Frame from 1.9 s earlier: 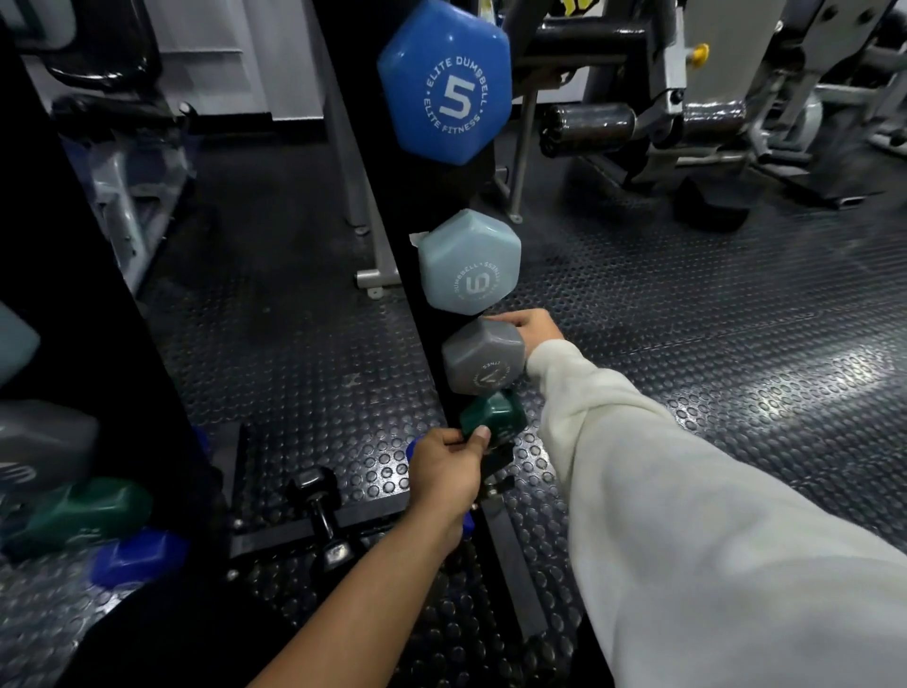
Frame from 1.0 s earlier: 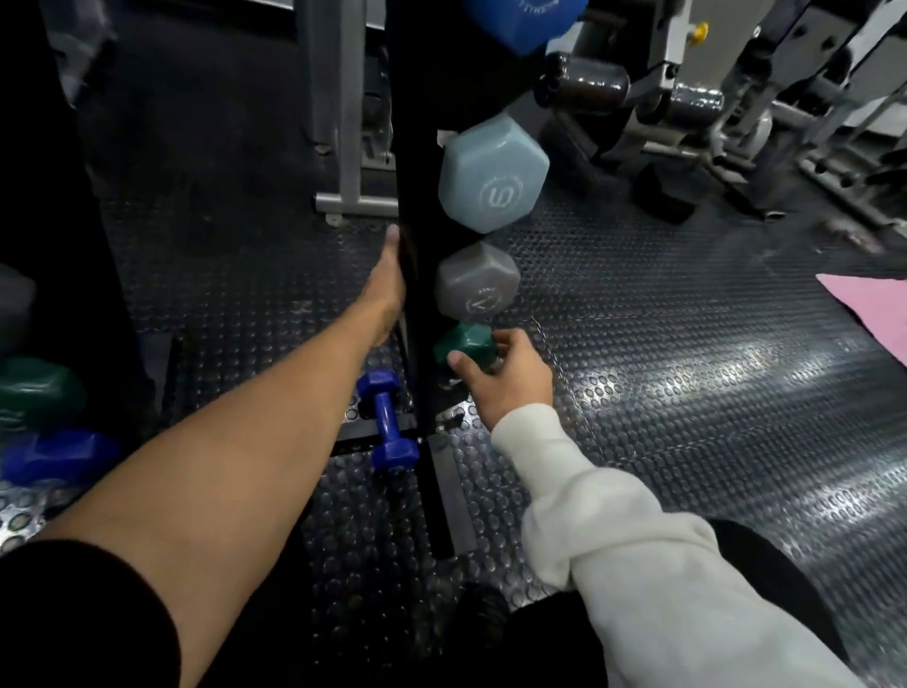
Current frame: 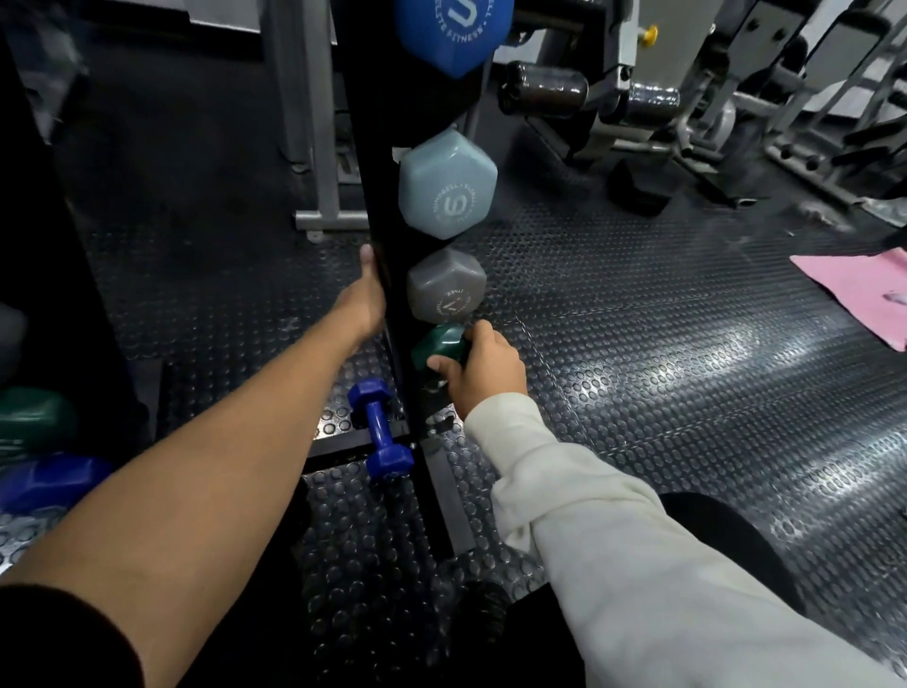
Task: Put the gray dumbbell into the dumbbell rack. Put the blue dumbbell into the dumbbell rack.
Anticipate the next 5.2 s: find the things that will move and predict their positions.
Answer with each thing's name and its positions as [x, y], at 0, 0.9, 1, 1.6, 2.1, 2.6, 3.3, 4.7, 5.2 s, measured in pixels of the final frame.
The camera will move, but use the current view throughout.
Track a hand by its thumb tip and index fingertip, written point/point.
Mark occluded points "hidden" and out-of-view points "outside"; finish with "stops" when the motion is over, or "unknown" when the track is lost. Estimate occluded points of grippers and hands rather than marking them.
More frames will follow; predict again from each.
left hand: [360, 231]/[382, 284] [395, 305]/[364, 227] [396, 305]/[364, 229] [408, 319]/[366, 234] [369, 289]/[369, 244] [366, 232]/[411, 255] [371, 256]/[394, 291] [333, 404]/[313, 407] [327, 412]/[309, 421]
right hand: [432, 356]/[466, 344] [426, 373]/[442, 337] [424, 372]/[448, 336] [421, 381]/[444, 334] [420, 374]/[456, 335] [428, 348]/[472, 341] [416, 362]/[472, 337] [373, 444]/[397, 467] [366, 445]/[377, 455]

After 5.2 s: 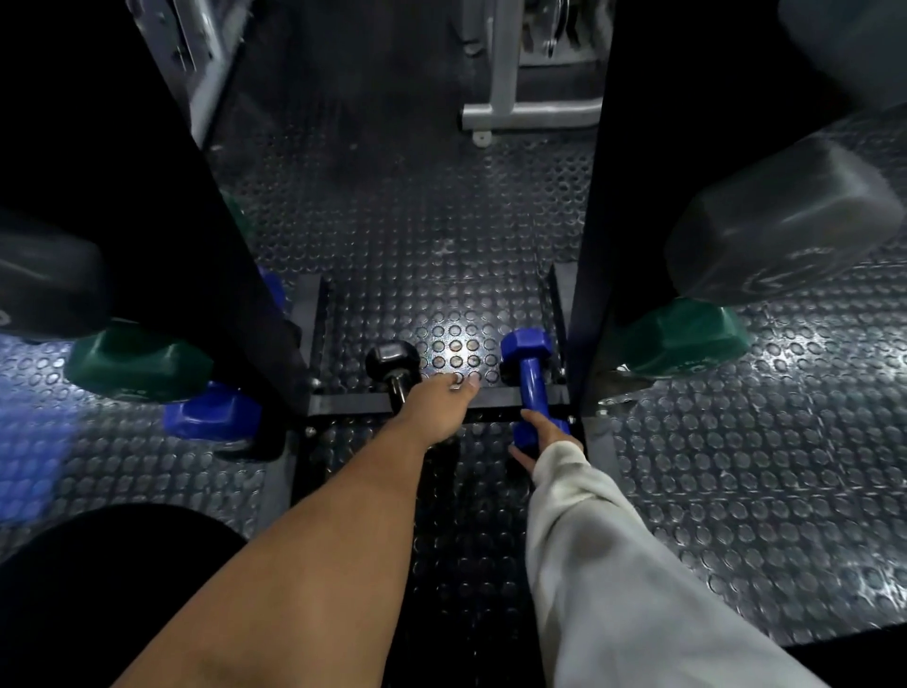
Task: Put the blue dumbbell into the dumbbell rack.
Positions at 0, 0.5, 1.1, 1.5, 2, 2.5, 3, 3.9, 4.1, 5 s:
dark blue dumbbell: [534, 387] [525, 403] [552, 430] [681, 470] [739, 413] [726, 402] [686, 364] [694, 315] [655, 379] [656, 393]
left hand: [479, 374]/[456, 376] [483, 363]/[460, 355] [533, 402]/[496, 362] [630, 440]/[588, 412] [695, 438]/[635, 393] [698, 421]/[643, 407] [654, 401]/[623, 402] [673, 402]/[663, 403] [655, 399]/[650, 403] [651, 379]/[652, 399]
right hand: [517, 415]/[528, 426] [515, 432]/[523, 444] [565, 477]/[604, 454] [759, 521]/[785, 477] [821, 426]/[827, 362] [809, 394]/[796, 350] [734, 326]/[721, 274] [718, 290]/[724, 250] [693, 281]/[688, 235] [702, 256]/[693, 242]

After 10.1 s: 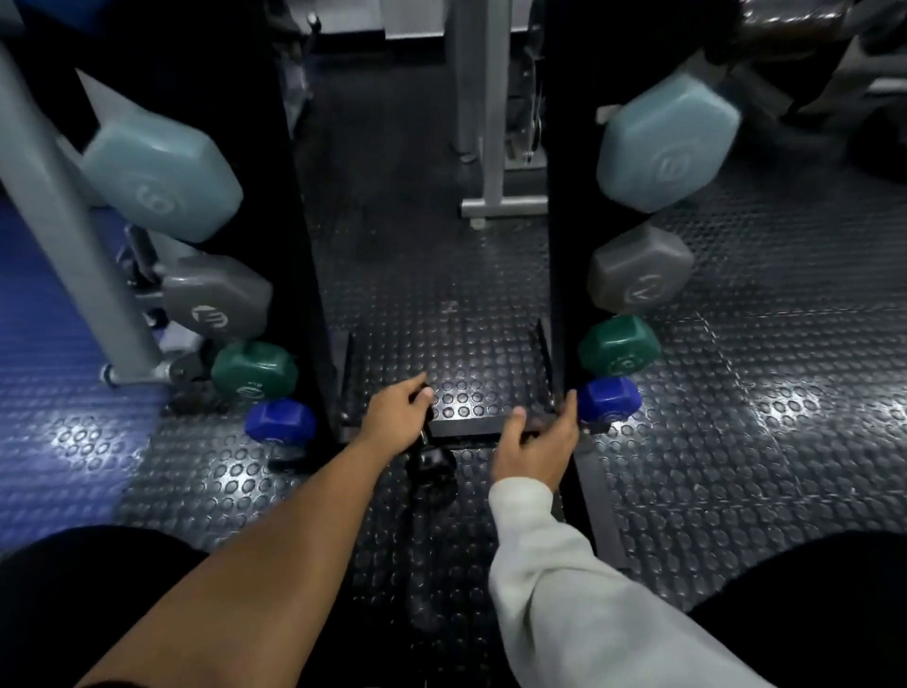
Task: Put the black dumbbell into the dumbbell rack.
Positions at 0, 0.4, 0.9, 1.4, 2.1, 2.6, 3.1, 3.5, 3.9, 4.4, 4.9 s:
black dumbbell: [429, 454] [425, 428] [423, 426] [418, 437] [478, 504] [485, 501] [491, 491] [567, 496] [636, 528] [623, 481] [630, 425]
left hand: [429, 389]/[425, 374] [418, 396]/[402, 373] [423, 394]/[402, 376] [407, 407]/[387, 391] [457, 509]/[415, 490] [460, 520]/[439, 484] [466, 515]/[446, 477] [530, 506]/[512, 452] [603, 545]/[577, 479] [601, 508]/[573, 462] [626, 460]/[586, 440]
right hand: [520, 409]/[570, 391] [434, 450]/[469, 427] [395, 463]/[433, 457] [409, 486]/[435, 458] [515, 516]/[513, 480] [512, 509]/[534, 483] [529, 491]/[538, 464] [615, 511]/[625, 496] [689, 545]/[702, 529] [671, 486]/[686, 453] [666, 402]/[658, 381]

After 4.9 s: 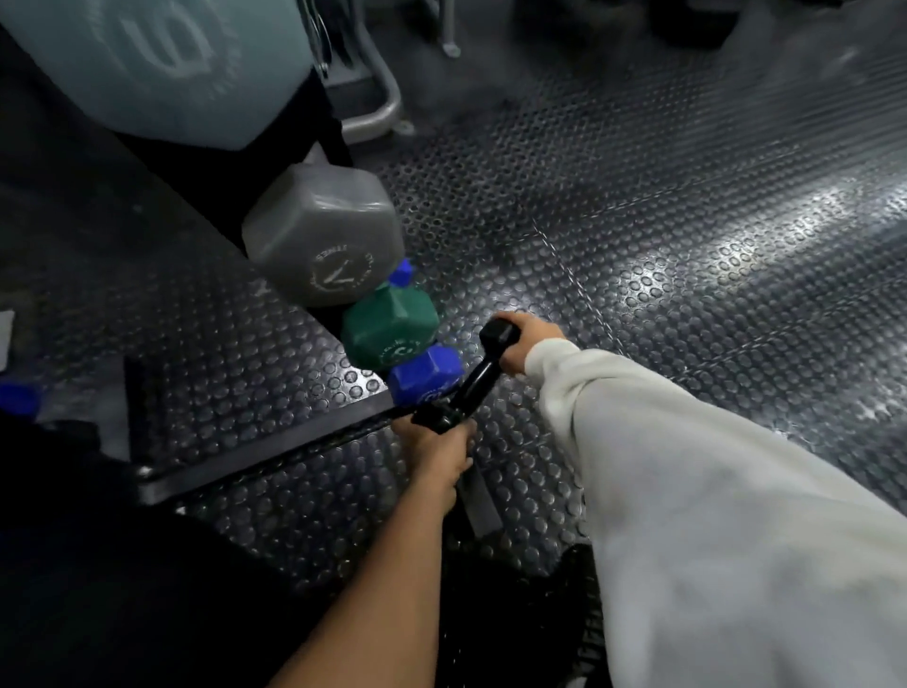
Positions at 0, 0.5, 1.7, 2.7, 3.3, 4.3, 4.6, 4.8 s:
black dumbbell: [475, 380] [449, 339] [438, 341] [448, 413] [435, 414] [436, 411] [451, 401] [429, 412]
left hand: [471, 427]/[428, 415] [465, 381]/[466, 377] [443, 396]/[450, 386] [428, 405]/[446, 394] [420, 419]/[434, 417] [364, 313]/[387, 315] [375, 317]/[390, 322] [377, 318]/[395, 321]
right hand: [499, 350]/[488, 328] [443, 310]/[426, 288] [452, 307]/[437, 289] [422, 306]/[420, 303] [430, 314]/[415, 300] [446, 376]/[471, 395] [438, 404]/[462, 404] [432, 421]/[470, 388]

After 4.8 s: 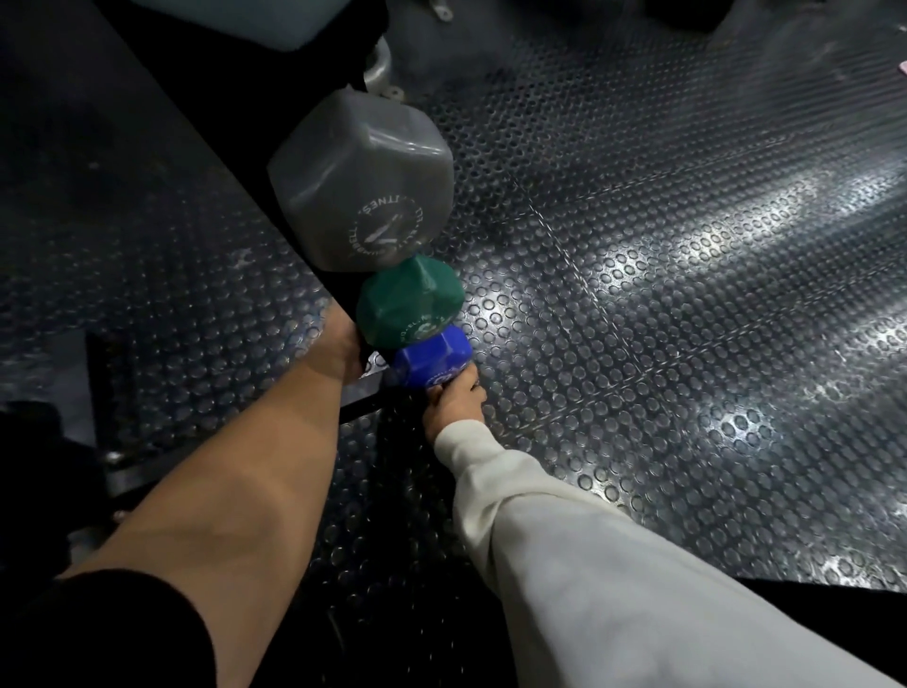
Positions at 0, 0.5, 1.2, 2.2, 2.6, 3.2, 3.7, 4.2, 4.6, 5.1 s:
black dumbbell: [432, 394] [434, 392] [451, 391] hidden hidden hidden hidden hidden hidden hidden
left hand: [378, 294]/[398, 297] [380, 295]/[397, 303] [372, 299]/[390, 300] [361, 329]/[389, 347] [355, 322]/[384, 351] [343, 316]/[376, 322] [324, 275]/[364, 298] outside unknown
right hand: [434, 404]/[473, 370] [415, 395]/[462, 364] [435, 391]/[459, 364] [399, 386]/[451, 347] [409, 370]/[454, 350] [420, 364]/[456, 336] [416, 357]/[441, 314] [286, 397]/[347, 353] unknown

